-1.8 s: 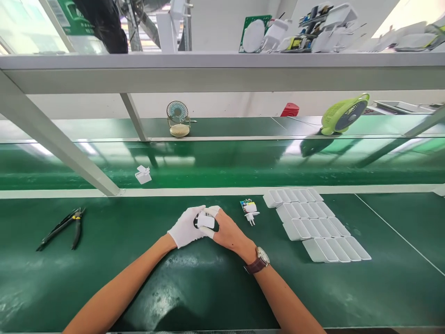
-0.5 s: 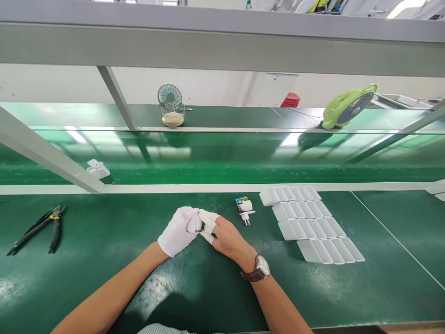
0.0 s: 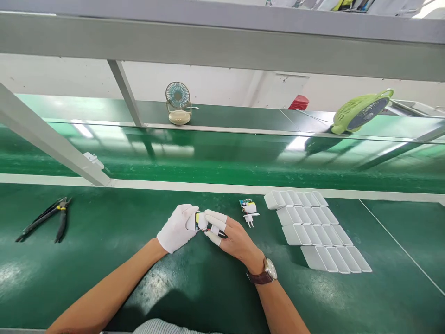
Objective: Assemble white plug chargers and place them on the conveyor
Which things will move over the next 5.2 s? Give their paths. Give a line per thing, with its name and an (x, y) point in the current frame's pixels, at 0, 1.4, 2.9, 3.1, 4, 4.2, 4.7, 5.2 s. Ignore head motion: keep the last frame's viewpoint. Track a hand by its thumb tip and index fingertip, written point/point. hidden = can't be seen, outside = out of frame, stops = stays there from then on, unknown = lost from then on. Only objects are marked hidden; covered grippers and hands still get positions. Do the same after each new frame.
white plug charger: (198, 222) (175, 213) (184, 205) (177, 214) (160, 224) (167, 220) (164, 215) (163, 215)
left hand: (196, 220)/(198, 208) (200, 225)/(198, 207) (194, 219)/(197, 210) (195, 218)/(197, 208) (190, 213)/(191, 201) (190, 214)/(192, 201) (190, 213)/(189, 197) (185, 209)/(191, 203)
right hand: (210, 231)/(204, 215) (211, 230)/(205, 210) (207, 228)/(195, 221) (206, 228)/(195, 220) (201, 226)/(190, 217) (200, 225)/(192, 216) (201, 225)/(191, 217) (200, 226)/(194, 213)

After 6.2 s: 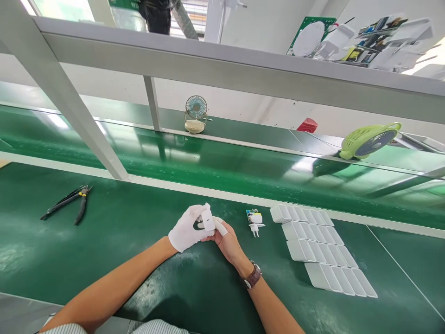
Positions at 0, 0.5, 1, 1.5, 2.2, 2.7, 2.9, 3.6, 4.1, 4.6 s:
white plug charger: (208, 220) (203, 214) (228, 226) (170, 165) (119, 148) stops
white charger shell: (317, 276) (317, 276) (317, 276) (317, 276) (317, 276) (298, 268) (285, 250) (188, 200) (190, 210) (203, 230)
circuit board with plug cap: (255, 220) (255, 220) (255, 220) (255, 220) (255, 220) (255, 220) (255, 220) (254, 217) (224, 206) (239, 205)
left hand: (210, 228)/(207, 207) (209, 231)/(207, 207) (208, 227)/(203, 223) (171, 167)/(166, 163) (182, 193)/(180, 188) (191, 202)/(191, 199) (199, 211)/(199, 205) (194, 208)/(191, 186) (189, 219)/(196, 193) (200, 242)/(213, 214)
right hand: (215, 217)/(203, 216) (216, 220)/(210, 212) (212, 226)/(212, 211) (211, 231)/(203, 221) (217, 232)/(212, 224) (311, 273)/(302, 272) (297, 271)/(287, 267) (251, 220)/(255, 220) (227, 211)/(226, 199) (239, 209)/(242, 198)

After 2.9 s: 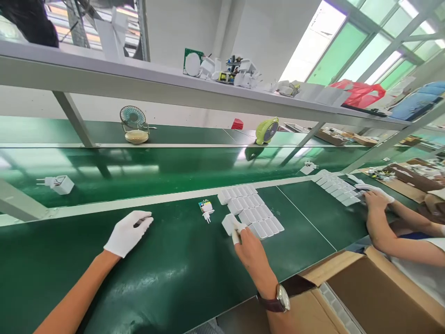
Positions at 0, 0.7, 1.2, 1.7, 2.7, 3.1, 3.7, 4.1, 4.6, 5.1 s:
white charger shell: (230, 224) (139, 212) (143, 222) (159, 236) (171, 239) (171, 239) (147, 224) (150, 228) stops
circuit board with plug cap: (207, 208) (205, 207) (177, 206) (192, 201) (191, 199) (191, 199) (161, 217) (156, 224) stops
left hand: (151, 219)/(151, 214) (147, 218)/(141, 198) (143, 231)/(146, 203) (158, 249)/(167, 217) (171, 206)/(178, 200) (173, 258)/(176, 219) (155, 231)/(149, 207) (156, 234)/(152, 211) (155, 231)/(156, 216) (157, 230)/(157, 216)
right hand: (239, 235)/(233, 236) (203, 210)/(206, 209) (181, 209)/(178, 199) (192, 204)/(194, 194) (193, 203)/(194, 204) (193, 202)/(193, 201) (169, 224)/(163, 205) (164, 230)/(155, 211) stops

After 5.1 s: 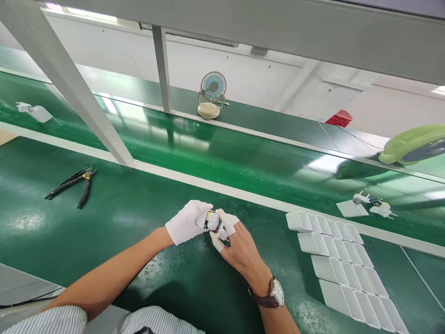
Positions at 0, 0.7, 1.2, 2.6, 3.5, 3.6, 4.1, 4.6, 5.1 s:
white charger shell: (203, 220) (203, 219) (203, 219) (203, 221) (204, 223) (205, 224) (210, 219) (206, 220) (217, 216)
circuit board with plug cap: (214, 223) (216, 223) (213, 223) (213, 224) (211, 223) (212, 226) (213, 219) (209, 215) (222, 208)
right hand: (218, 230)/(218, 206) (218, 231)/(218, 208) (216, 231)/(216, 208) (217, 233)/(215, 212) (212, 233)/(215, 208) (211, 236)/(216, 208) (219, 225)/(216, 208) (212, 228)/(205, 216) (220, 224)/(212, 212)

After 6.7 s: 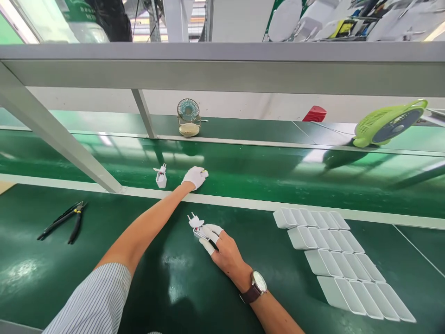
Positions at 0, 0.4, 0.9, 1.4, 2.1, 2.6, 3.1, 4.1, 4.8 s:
white charger shell: (201, 232) (200, 232) (204, 237) (203, 235) (191, 241) (182, 244) (185, 250) (191, 249) (196, 252)
circuit board with plug cap: (197, 224) (196, 223) (197, 223) (197, 221) (196, 255) (174, 252) (181, 267) (200, 260) (204, 261)
circuit board with plug cap: (204, 173) (182, 207) (174, 220) stops
left hand: (205, 178)/(204, 172) (185, 206)/(185, 202) (202, 245)/(200, 223) (202, 247)/(198, 222) (199, 243)/(198, 228) (191, 249)/(188, 234) (187, 226)/(190, 238) (190, 243)/(193, 232) (198, 252)/(198, 254)
right hand: (205, 238)/(200, 225) (204, 237)/(198, 224) (209, 229)/(200, 224) (209, 230)/(202, 225) (206, 247)/(200, 233) (187, 276)/(189, 241) (187, 289)/(190, 243) (201, 257)/(195, 258) (203, 259)/(200, 265)

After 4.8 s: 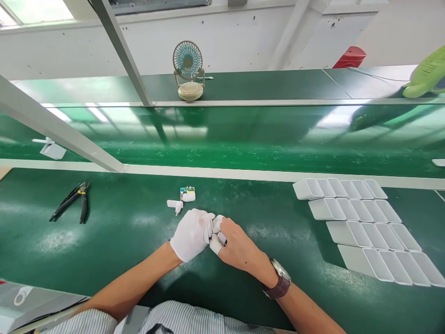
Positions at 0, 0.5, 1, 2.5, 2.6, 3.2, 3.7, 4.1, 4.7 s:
white charger shell: (211, 227) (204, 225) (200, 224) (200, 233) (201, 232) (201, 231) (210, 237) (215, 229) (215, 226)
circuit board with plug cap: (220, 237) (219, 225) (216, 222) (208, 235) (208, 235) (204, 233) (210, 240) (207, 222) (208, 216)
left hand: (212, 227)/(212, 229) (206, 221)/(206, 209) (212, 231)/(205, 208) (217, 244)/(202, 207) (217, 243)/(203, 207) (215, 240)/(206, 208) (220, 244)/(220, 230) (211, 230)/(214, 216) (204, 238)/(201, 195)
right hand: (218, 234)/(216, 240) (232, 233)/(233, 237) (224, 237)/(222, 212) (219, 244)/(209, 220) (219, 245)/(209, 221) (217, 244)/(206, 220) (222, 251)/(216, 223) (224, 243)/(213, 231) (222, 234)/(211, 227)

